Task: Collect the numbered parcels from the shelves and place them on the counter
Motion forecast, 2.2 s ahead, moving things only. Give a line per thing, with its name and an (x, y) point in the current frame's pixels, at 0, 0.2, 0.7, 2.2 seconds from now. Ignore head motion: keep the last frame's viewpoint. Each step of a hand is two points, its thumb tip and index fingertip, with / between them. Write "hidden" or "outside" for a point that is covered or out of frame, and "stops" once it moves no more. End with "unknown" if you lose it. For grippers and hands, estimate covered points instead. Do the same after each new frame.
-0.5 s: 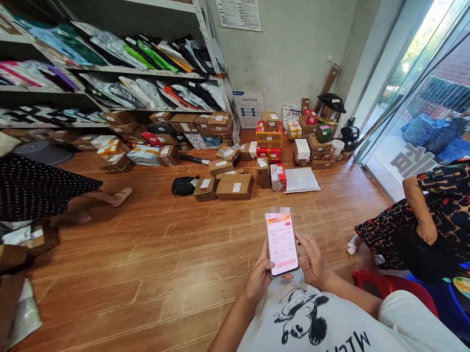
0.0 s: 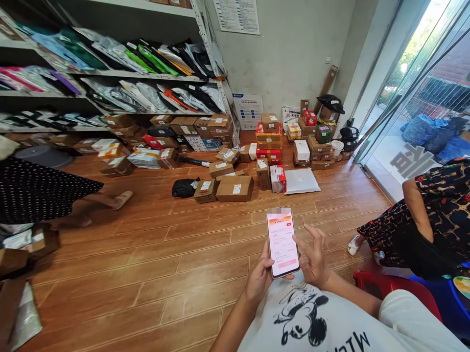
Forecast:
right hand: (298, 259)/(291, 237) (300, 257)/(290, 238) (286, 239)/(284, 236) (283, 252)/(284, 217)

